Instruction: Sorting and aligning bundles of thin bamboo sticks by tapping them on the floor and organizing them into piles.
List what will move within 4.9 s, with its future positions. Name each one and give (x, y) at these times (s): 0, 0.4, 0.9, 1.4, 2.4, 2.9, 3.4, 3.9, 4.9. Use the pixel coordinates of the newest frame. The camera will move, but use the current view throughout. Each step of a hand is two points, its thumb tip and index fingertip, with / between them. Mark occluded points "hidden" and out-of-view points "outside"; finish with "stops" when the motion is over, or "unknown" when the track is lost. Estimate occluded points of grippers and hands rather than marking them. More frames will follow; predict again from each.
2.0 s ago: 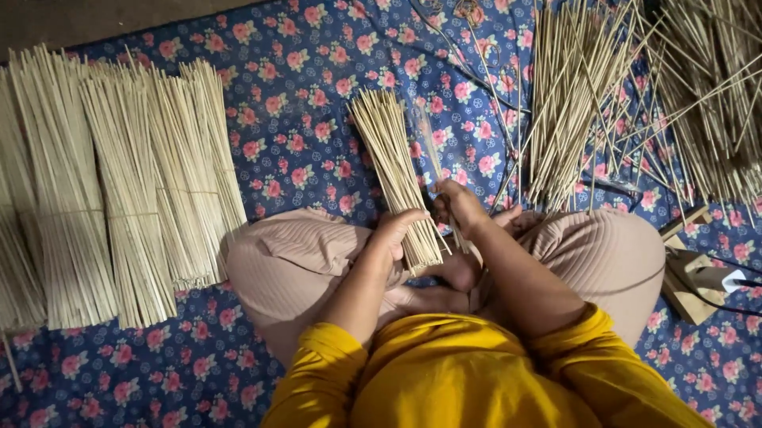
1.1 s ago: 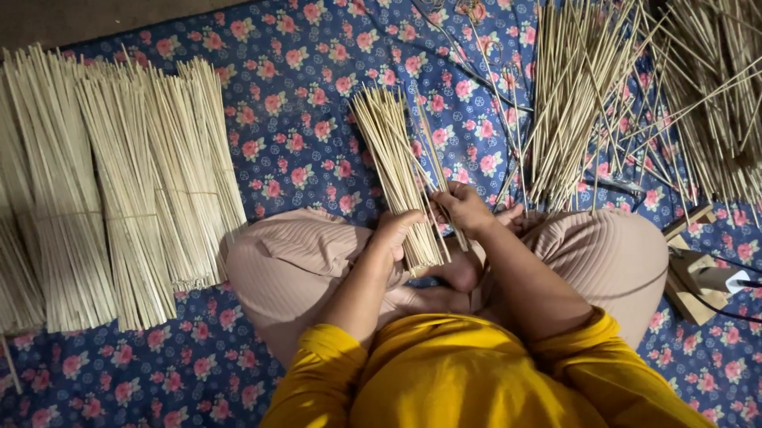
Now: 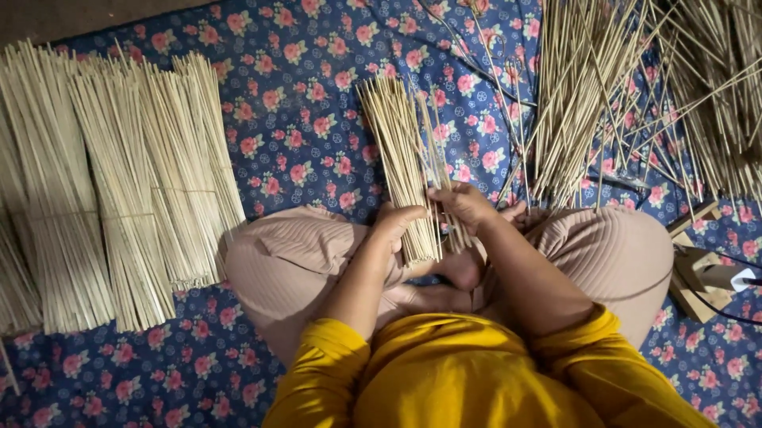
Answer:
left hand: (442, 213)/(421, 205) (441, 215)/(420, 206) (439, 215)/(417, 208) (438, 213)/(416, 208) (440, 212)/(416, 207) (442, 211)/(419, 206) (436, 213)/(419, 206) (423, 218)/(401, 211) (428, 211)/(405, 209)

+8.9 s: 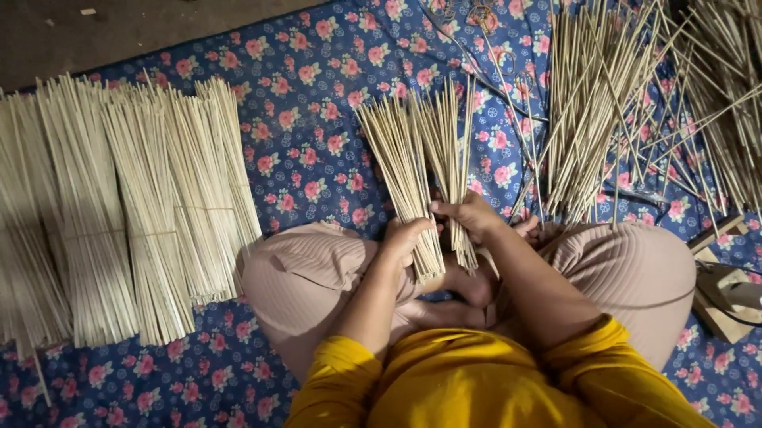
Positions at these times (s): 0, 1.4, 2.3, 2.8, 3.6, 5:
bundle of thin bamboo sticks: (405, 189) (434, 174) (428, 182) stops
small bunch of bamboo sticks: (451, 176) (329, 75) (332, 88) stops
left hand: (434, 225)/(420, 222) (461, 208)/(451, 206) (458, 221)/(444, 214) (462, 217)/(443, 215) (457, 218)/(437, 216) (447, 219)/(425, 219)
right hand: (448, 211)/(455, 206) (329, 135)/(347, 91) (449, 206)/(452, 206) (448, 202)/(452, 205) stops

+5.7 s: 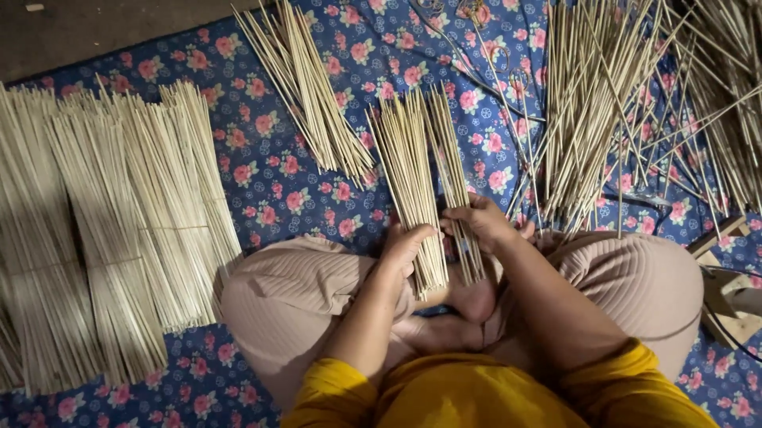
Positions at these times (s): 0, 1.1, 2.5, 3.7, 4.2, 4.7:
right hand: (446, 211)/(450, 205) (457, 213)/(464, 205) (439, 212)/(447, 204) (441, 204)/(449, 200) (426, 202)/(436, 194) (437, 206)/(445, 200)

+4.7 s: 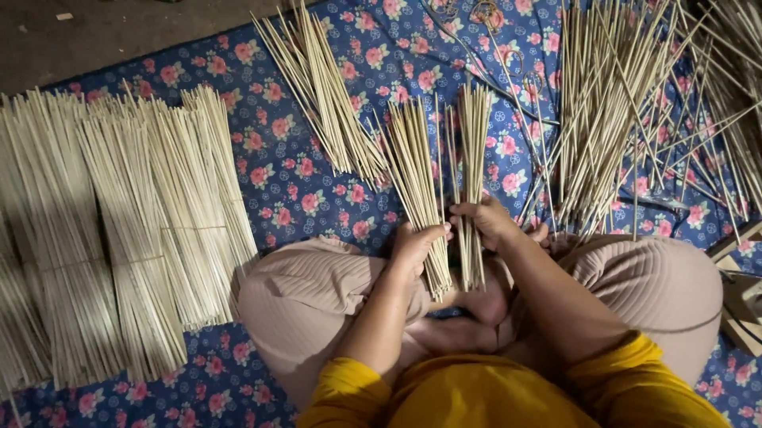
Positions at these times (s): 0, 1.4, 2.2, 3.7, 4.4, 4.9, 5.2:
bundle of thin bamboo sticks: (420, 199) (419, 200) (421, 200) (442, 202) (559, 109) (601, 133) (599, 114)
small bunch of bamboo sticks: (472, 187) (466, 188) (466, 188) (362, 71) hidden hidden hidden
handful of loose bamboo sticks: hidden hidden hidden (613, 106) (661, 131) (616, 135) (603, 115)
left hand: (431, 231)/(421, 230) (441, 223)/(425, 219) (433, 232)/(420, 222) (457, 230)/(449, 237) (586, 137)/(555, 136) (639, 157)/(573, 147) (598, 149)/(566, 124)
right hand: (450, 209)/(457, 203) (443, 208)/(452, 200) (440, 212)/(450, 205) (614, 126)/(639, 111) (617, 158)/(632, 158) (577, 184)/(594, 167) (598, 150)/(591, 146)

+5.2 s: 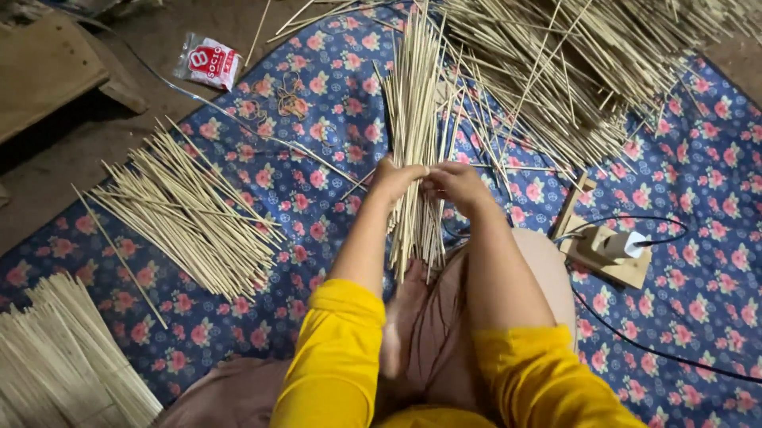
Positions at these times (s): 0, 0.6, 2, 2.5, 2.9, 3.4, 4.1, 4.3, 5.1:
bundle of thin bamboo sticks: (416, 149) (287, 173) (332, 277) (329, 281) (328, 282) (328, 279) (332, 278) stops
left hand: (426, 178)/(401, 163) (357, 240)/(322, 224) (360, 296)/(357, 295) (366, 309)/(349, 304) (363, 313)/(349, 309) (364, 309)/(349, 306) (361, 305)/(352, 304) (351, 309)/(343, 305) (362, 303)/(353, 300)
right hand: (427, 178)/(425, 175) (409, 157)/(389, 131) (348, 281)/(350, 276) (362, 280)/(368, 277) (360, 279)/(366, 276) (364, 282)/(369, 271) (356, 288)/(364, 277) (364, 282)/(369, 272) (365, 282)/(380, 278)

